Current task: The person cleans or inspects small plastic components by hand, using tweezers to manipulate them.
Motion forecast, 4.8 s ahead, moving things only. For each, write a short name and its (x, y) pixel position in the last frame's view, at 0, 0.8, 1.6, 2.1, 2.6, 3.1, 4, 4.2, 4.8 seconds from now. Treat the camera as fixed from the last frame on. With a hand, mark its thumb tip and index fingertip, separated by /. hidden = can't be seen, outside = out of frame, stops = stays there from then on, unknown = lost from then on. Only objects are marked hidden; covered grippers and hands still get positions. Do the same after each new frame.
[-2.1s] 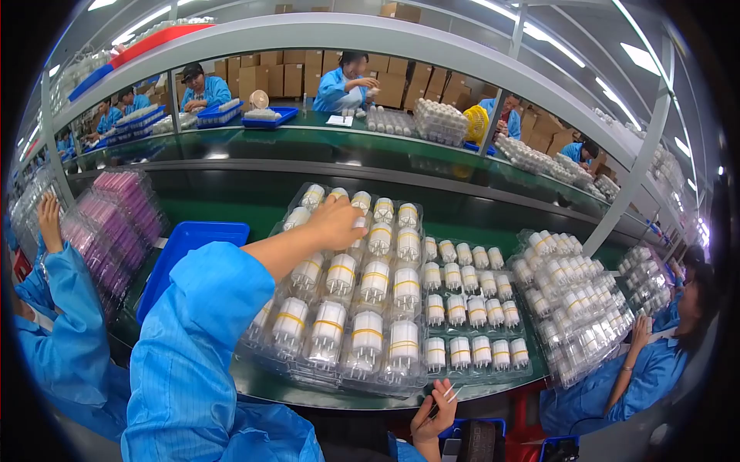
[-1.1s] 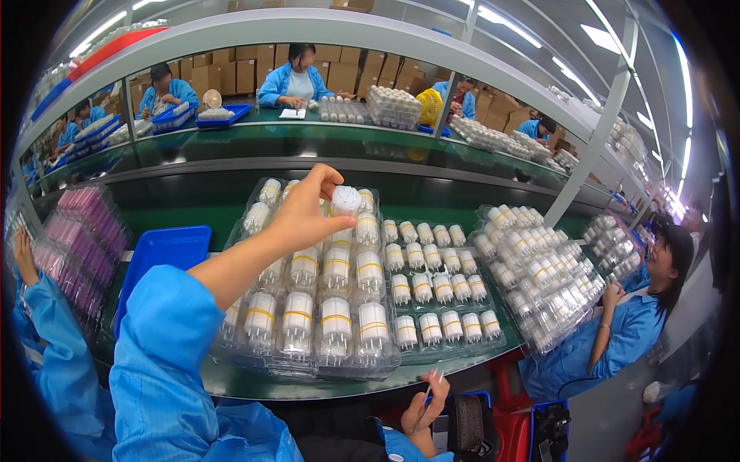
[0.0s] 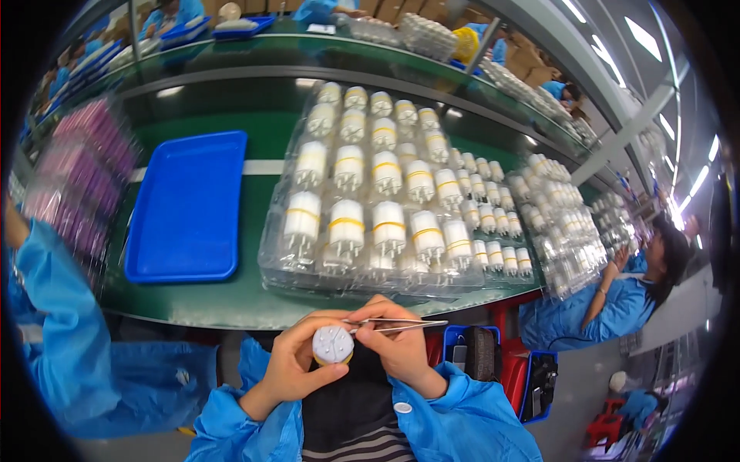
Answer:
white cylindrical plastic component with yellow band: (333, 345) (296, 348) (299, 335) (305, 329) (310, 329) (299, 354) (307, 372) (308, 371) (325, 362)
metal tweezers with white tips: (400, 326) (492, 445) (443, 360) (359, 328) (369, 320) (366, 348) (382, 384) (392, 378) (397, 325)
left hand: (348, 372)/(348, 328) (318, 368)/(305, 332) (319, 352)/(299, 317) (327, 340)/(301, 308) (329, 340)/(306, 308) (317, 354)/(293, 334) (335, 369)/(322, 358) (335, 367)/(323, 357) (344, 358)/(329, 345)
right hand: (354, 333)/(351, 317) (418, 421)/(441, 397) (411, 372)/(405, 323) (342, 320)/(340, 309) (341, 320)/(343, 309) (345, 363)/(344, 357) (364, 407)/(352, 393) (369, 404)/(356, 388) (388, 331)/(379, 323)

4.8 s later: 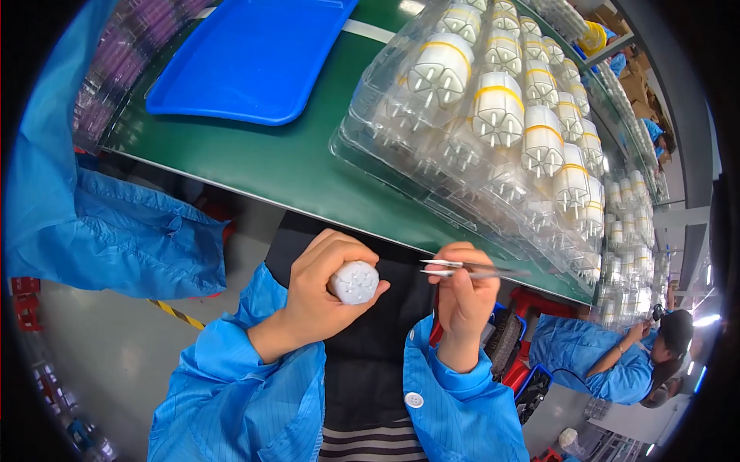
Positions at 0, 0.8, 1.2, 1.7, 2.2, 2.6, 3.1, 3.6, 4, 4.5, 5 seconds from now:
white cylindrical plastic component with yellow band: (354, 283) (366, 289) (369, 291) (367, 291) (367, 289) (369, 291) (369, 296) (365, 312) (364, 314) (364, 308) (361, 297)
metal tweezers with white tips: (472, 269) (437, 319) (445, 316) (441, 314) (440, 310) (442, 308) (447, 316) (447, 323) (451, 314) (451, 317) (442, 320)
left hand: (383, 286)/(373, 262) (379, 304)/(381, 267) (381, 306)/(385, 268) (381, 306)/(383, 267) (379, 303)/(382, 266) (377, 304)/(384, 268) (384, 310)/(386, 277) (384, 338)/(388, 304) (383, 334)/(388, 307) (381, 323)/(385, 296) (378, 310)/(379, 277)
right hand: (459, 273)/(448, 256) (377, 315)/(386, 294) (384, 309)/(391, 297) (386, 307)/(390, 298) (381, 303)/(388, 295) (392, 302)/(395, 298) (378, 310)/(387, 300) (387, 326)/(394, 308) (394, 320)/(395, 308) (409, 320)/(407, 298) (397, 316)/(399, 293)

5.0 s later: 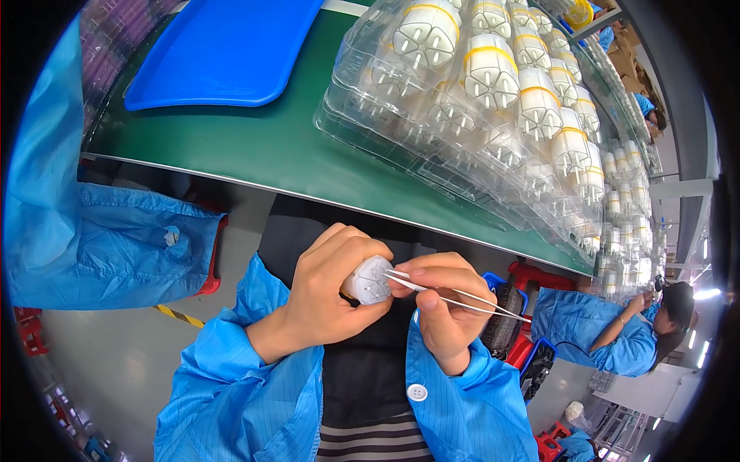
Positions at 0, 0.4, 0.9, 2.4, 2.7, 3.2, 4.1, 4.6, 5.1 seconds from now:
white cylindrical plastic component with yellow band: (370, 280) (370, 281) (372, 281) (378, 264) (379, 266) (375, 264) (382, 279) stops
metal tweezers with white tips: (457, 297) (452, 292) (453, 288) (461, 293) (460, 293) (460, 283) (472, 300) (467, 307) (469, 294)
left hand: (387, 291)/(388, 258) (387, 291)/(388, 258) (388, 290)/(388, 259) (380, 277)/(393, 235) (375, 278)/(392, 238) (367, 275)/(388, 235) (385, 292)/(399, 252) (389, 299)/(402, 259) (384, 297)/(399, 259)
right hand: (411, 296)/(411, 272) (400, 290)/(403, 271) (407, 288)/(405, 272) (409, 286)/(411, 268) (405, 287)/(410, 271) (407, 274)/(405, 265) (417, 291)/(423, 274) (409, 300)/(419, 285) (422, 288)/(417, 277)

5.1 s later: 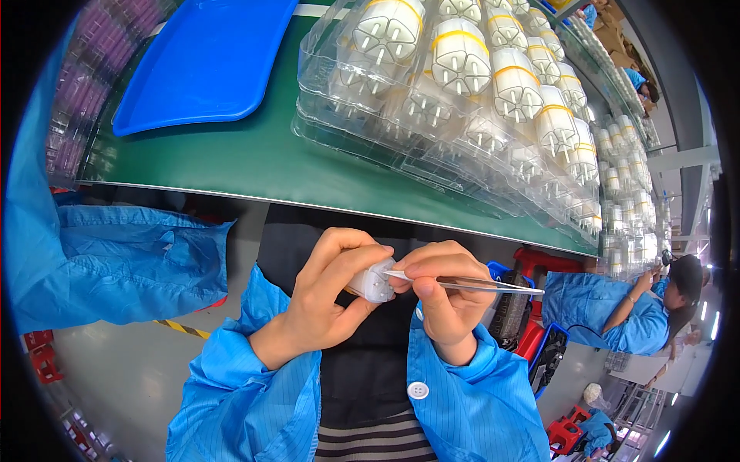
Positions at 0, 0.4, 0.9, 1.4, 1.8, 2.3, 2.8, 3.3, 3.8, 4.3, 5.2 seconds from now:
white cylindrical plastic component with yellow band: (373, 280) (372, 279) (371, 278) (365, 274) (364, 272) (361, 277) (347, 276) (346, 282) (348, 283) (363, 271) (359, 273)
metal tweezers with white tips: (464, 283) (464, 278) (463, 293) (462, 286) (463, 273) (448, 317) (445, 325) (425, 329) (431, 319) (449, 300) (441, 303)
right hand: (412, 280)/(407, 270) (401, 275)/(403, 264) (395, 276)/(400, 266) (401, 283)/(405, 267) (409, 271)/(405, 261) (381, 306)/(393, 288) (384, 323)/(389, 297) (361, 328)/(368, 300) (373, 315)/(376, 294) (389, 294)/(395, 276) (377, 299)/(381, 283)

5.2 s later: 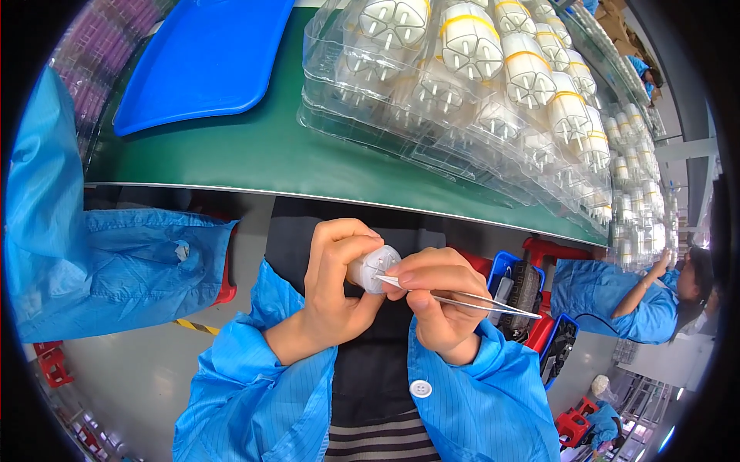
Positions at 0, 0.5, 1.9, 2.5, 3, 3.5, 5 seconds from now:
metal tweezers with white tips: (458, 297) (458, 295) (456, 288) (461, 295) (469, 283) (467, 287) (466, 304)
right hand: (396, 294)/(400, 278) (397, 290)/(401, 274) (399, 286)/(400, 273) (392, 282)/(398, 272) (407, 282)/(411, 264) (403, 286)/(408, 271) (392, 298)/(403, 282)

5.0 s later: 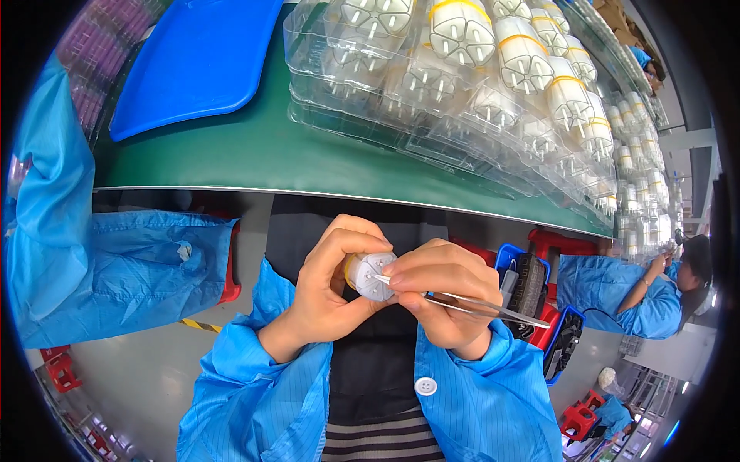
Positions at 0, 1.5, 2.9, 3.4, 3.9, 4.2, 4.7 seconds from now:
white cylindrical plastic component with yellow band: (371, 275) (364, 277) (363, 278) (364, 274) (369, 267) (374, 258) (375, 263)
metal tweezers with white tips: (462, 303) (463, 293) (461, 282) (459, 288) (466, 287) (471, 277) (467, 275)
left hand: (398, 299)/(389, 251) (390, 301)/(383, 255) (386, 292)/(378, 253) (376, 283)/(375, 248) (390, 291)/(376, 237) (386, 273)/(378, 229) (381, 275)/(379, 240)
right hand: (386, 297)/(396, 281) (397, 292)/(399, 276) (393, 277)/(395, 267) (384, 273)/(384, 266) (404, 283)/(404, 261) (412, 274)/(414, 254) (407, 275)/(410, 259)

